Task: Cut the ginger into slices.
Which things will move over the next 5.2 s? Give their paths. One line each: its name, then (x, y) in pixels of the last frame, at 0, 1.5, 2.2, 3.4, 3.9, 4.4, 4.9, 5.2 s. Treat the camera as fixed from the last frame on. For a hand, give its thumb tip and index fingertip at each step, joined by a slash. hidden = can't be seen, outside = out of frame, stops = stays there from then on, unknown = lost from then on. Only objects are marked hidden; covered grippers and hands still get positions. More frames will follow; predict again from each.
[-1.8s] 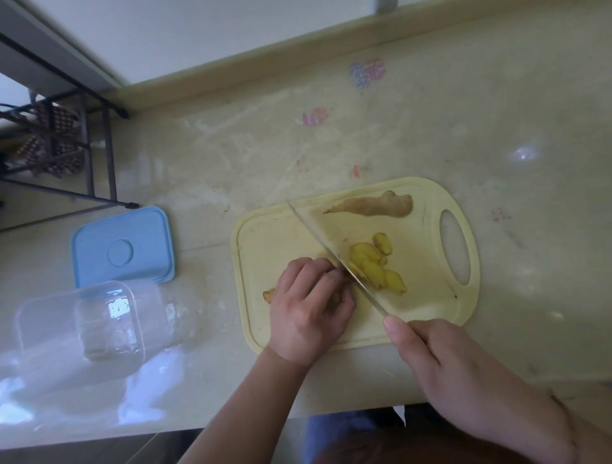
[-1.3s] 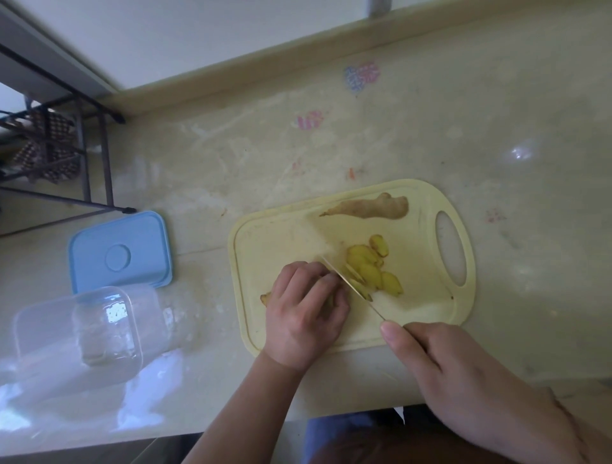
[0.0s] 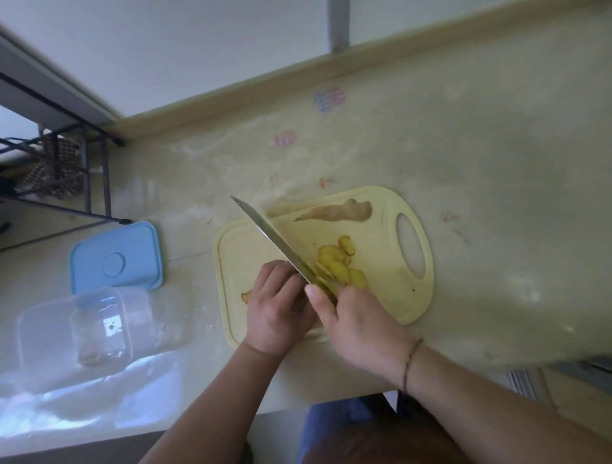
steel cleaver with wooden handle: (285, 250) (364, 225) (310, 272) (308, 281) (311, 284) (307, 276) (302, 259) (302, 277)
left hand: (310, 274)/(303, 283) (342, 269)/(325, 249) (313, 284)/(309, 277) (311, 282)/(304, 280) stops
right hand: (307, 281)/(329, 327) (404, 255)/(424, 312) (341, 313)/(385, 349) (350, 328)/(367, 359) (349, 317)/(387, 380) (347, 314)/(384, 363) (338, 302)/(378, 345) (343, 321)/(389, 370)

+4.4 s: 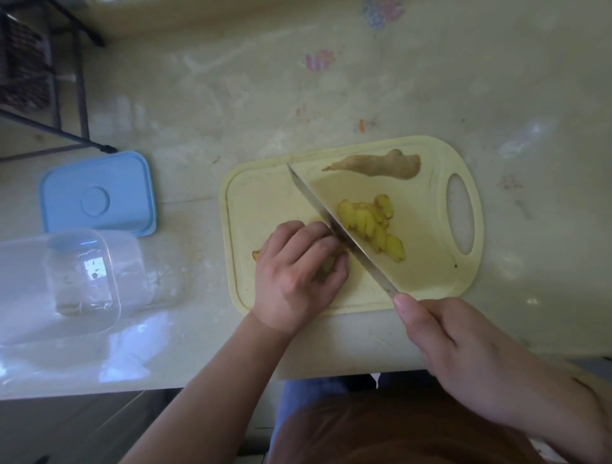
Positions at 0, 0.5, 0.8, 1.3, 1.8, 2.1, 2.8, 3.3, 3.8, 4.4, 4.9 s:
steel cleaver with wooden handle: (346, 239) (343, 217) (343, 240) (335, 233) (349, 220) (342, 237) (323, 216) (331, 225) (334, 238) (318, 206) (322, 229)
right hand: (409, 293)/(426, 347) (390, 275)/(425, 328) (408, 303)/(435, 357) (382, 283)/(413, 344) (396, 276)/(429, 324) (412, 298)/(414, 339) (369, 258)/(404, 313) (389, 282)/(403, 331) (395, 296)/(408, 341) (366, 249)/(400, 304) (388, 289)/(398, 327)

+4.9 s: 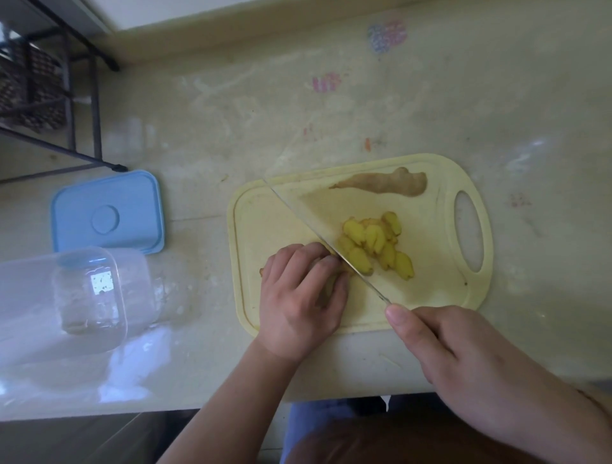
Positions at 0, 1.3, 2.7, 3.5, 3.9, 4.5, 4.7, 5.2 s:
steel cleaver with wooden handle: (332, 249) (329, 248) (376, 180) (393, 196) (467, 176) (392, 248) (362, 260) (341, 263)
left hand: (336, 267)/(332, 263) (335, 266)/(333, 263) (311, 251)/(310, 238) (338, 219)/(377, 222) (347, 242)/(366, 216) (341, 273)/(324, 249) (337, 271)/(324, 256) (321, 262)/(320, 258)
right hand: (401, 313)/(410, 349) (388, 308)/(417, 358) (419, 206)/(430, 277) (446, 218)/(455, 287) (491, 223)/(490, 287) (456, 300)/(479, 367) (413, 312)/(447, 363) (403, 326)/(424, 366)

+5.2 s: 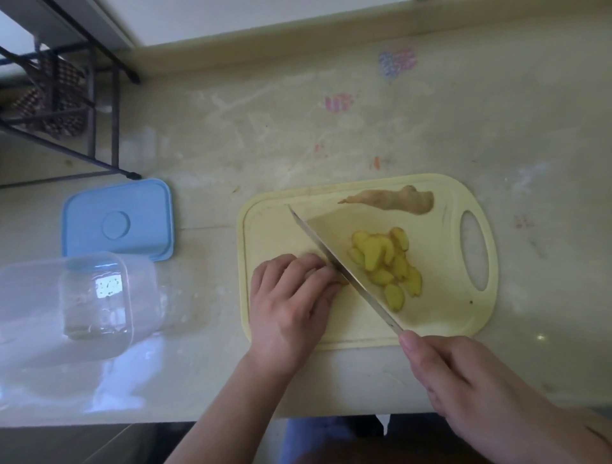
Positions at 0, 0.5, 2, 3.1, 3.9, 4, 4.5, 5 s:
steel cleaver with wooden handle: (350, 277) (346, 282) (331, 268) (334, 268) (333, 266) (333, 265) (305, 242) (319, 254)
right hand: (414, 342)/(430, 384) (421, 345)/(414, 375) (391, 325)/(403, 368) (390, 318)/(402, 356) (399, 319)/(408, 359) (395, 319)/(409, 358) (352, 288)/(395, 337) (379, 311)/(400, 357)

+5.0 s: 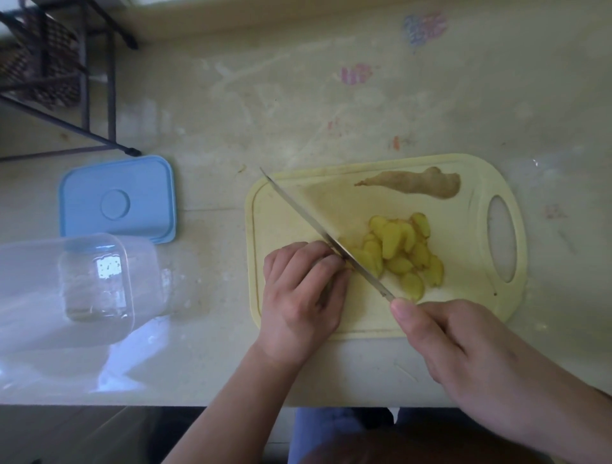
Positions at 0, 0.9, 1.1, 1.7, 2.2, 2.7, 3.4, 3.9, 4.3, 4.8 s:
steel cleaver with wooden handle: (334, 243) (338, 254) (328, 239) (340, 251) (332, 247) (323, 233) (368, 252) (353, 273) (347, 267) (337, 234)
right hand: (403, 310)/(418, 356) (408, 322)/(417, 360) (372, 284)/(400, 344) (408, 322)/(422, 364) (382, 302)/(404, 351) (375, 288)/(407, 334) (429, 313)/(455, 358) (423, 350)/(423, 378) (408, 336)/(403, 369) (379, 287)/(399, 354)

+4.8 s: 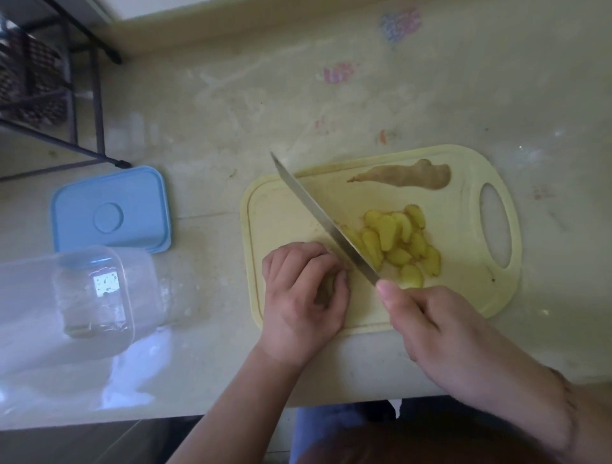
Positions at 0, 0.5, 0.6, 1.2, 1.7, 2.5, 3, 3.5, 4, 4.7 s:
steel cleaver with wooden handle: (331, 228) (339, 260) (338, 260) (322, 232) (328, 249) (333, 253) (337, 257) (329, 252) (333, 212) (415, 222)
thick ginger root: (305, 278) (306, 279) (306, 279) (304, 278) (303, 278) (304, 278) (304, 278) (303, 278) (303, 277) (310, 266)
left hand: (336, 268)/(334, 266) (332, 271)/(331, 267) (333, 270)/(332, 266) (333, 269)/(330, 266) (333, 270)/(332, 266) (331, 271)/(330, 266) (331, 270)/(328, 266) (331, 270)/(328, 266) (334, 270)/(330, 269) (356, 226)/(395, 220)
right hand: (375, 276)/(402, 342) (418, 328)/(420, 359) (411, 327)/(419, 358) (382, 283)/(394, 338) (385, 304)/(401, 346) (406, 313)/(412, 354) (408, 324)/(416, 357) (405, 307)/(395, 345) (382, 257)/(421, 318) (480, 243)/(490, 337)

